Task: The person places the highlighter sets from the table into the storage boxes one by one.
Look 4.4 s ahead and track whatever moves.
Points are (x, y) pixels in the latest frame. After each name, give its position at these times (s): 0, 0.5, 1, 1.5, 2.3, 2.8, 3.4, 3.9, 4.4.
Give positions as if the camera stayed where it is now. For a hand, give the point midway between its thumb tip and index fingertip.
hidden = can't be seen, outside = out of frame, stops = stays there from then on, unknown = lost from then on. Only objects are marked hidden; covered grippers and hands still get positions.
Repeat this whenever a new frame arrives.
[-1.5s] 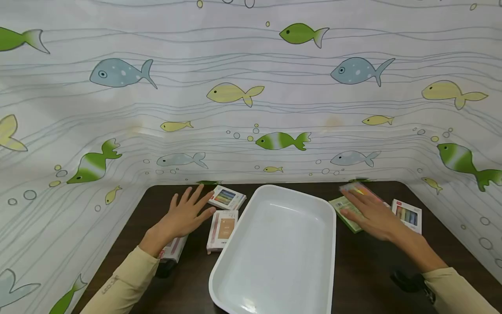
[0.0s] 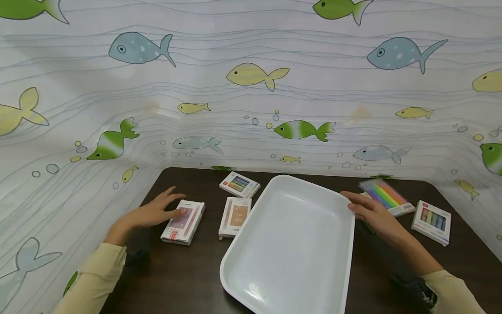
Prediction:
white highlighter box with purple label: (183, 222) (183, 222) (183, 222) (186, 222) (195, 221) (217, 237) (232, 253) (247, 250) (260, 243)
left hand: (179, 206) (176, 213) (177, 212) (180, 209) (185, 205) (208, 219) (224, 230) (235, 229) (250, 225)

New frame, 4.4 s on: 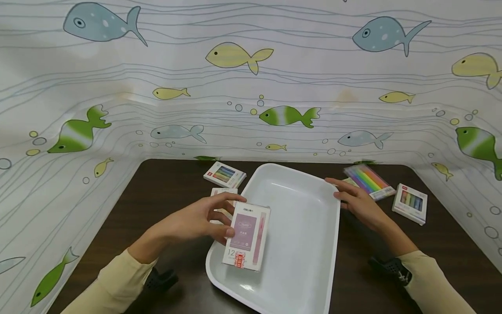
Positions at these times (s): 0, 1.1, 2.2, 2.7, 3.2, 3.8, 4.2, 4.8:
white highlighter box with purple label: (247, 235) (268, 206) stops
white box of multicolored highlighters: (224, 175) (224, 175) (224, 175) (224, 175) (224, 175) (237, 177) (235, 176) (232, 175)
left hand: (236, 218) (261, 190) (257, 174) (234, 166) (222, 165) (220, 174) (219, 176) (215, 173)

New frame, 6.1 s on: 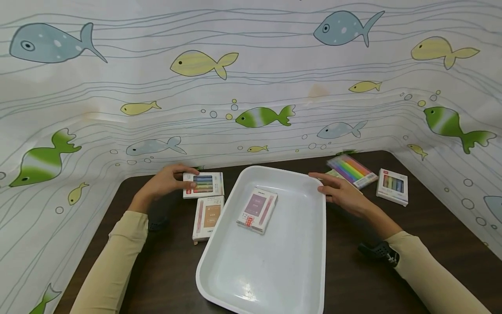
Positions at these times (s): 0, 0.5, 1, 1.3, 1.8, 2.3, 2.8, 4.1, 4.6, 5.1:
white box of multicolored highlighters: (203, 184) (200, 180) (198, 173) (203, 170) (217, 165) (241, 179) (255, 197) (262, 212) stops
left hand: (191, 181) (188, 177) (186, 168) (189, 166) (202, 162) (226, 175) (244, 192) (242, 194) (236, 189) (220, 188)

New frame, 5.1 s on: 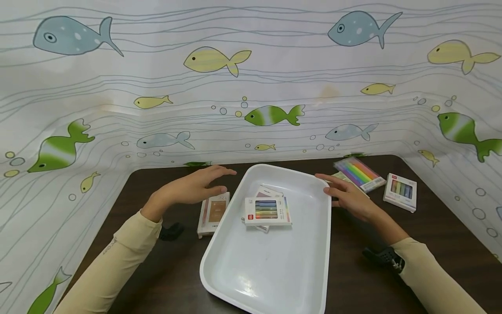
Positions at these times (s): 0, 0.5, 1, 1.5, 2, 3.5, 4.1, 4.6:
white highlighter box with orange label: (213, 214) (213, 214) (213, 214) (213, 213) (212, 214) (212, 211) (209, 205) (205, 201)
left hand: (227, 184) (210, 198) (205, 208) (206, 209) (205, 208) (204, 200) (200, 193) (195, 189)

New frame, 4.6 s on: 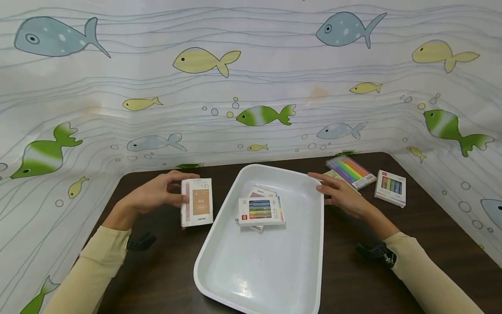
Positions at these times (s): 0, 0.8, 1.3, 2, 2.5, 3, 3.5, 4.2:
white highlighter box with orange label: (197, 202) (198, 193) (202, 191) (212, 190) (236, 202) (255, 209) (273, 213) (289, 216)
left hand: (188, 191) (189, 181) (194, 179) (206, 176) (230, 187) (250, 193) (272, 198) (289, 202)

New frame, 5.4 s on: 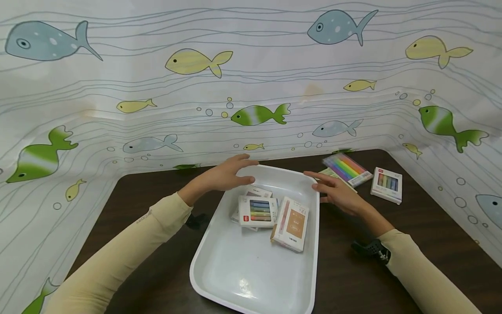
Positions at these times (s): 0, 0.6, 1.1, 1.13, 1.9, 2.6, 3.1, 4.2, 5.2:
left hand: (252, 173) (228, 168) (231, 168) (232, 169) (238, 170) (236, 173) stops
right hand: (306, 180) (306, 180) (306, 180) (306, 180) (307, 180) (307, 181) (315, 175) (332, 159) (335, 164)

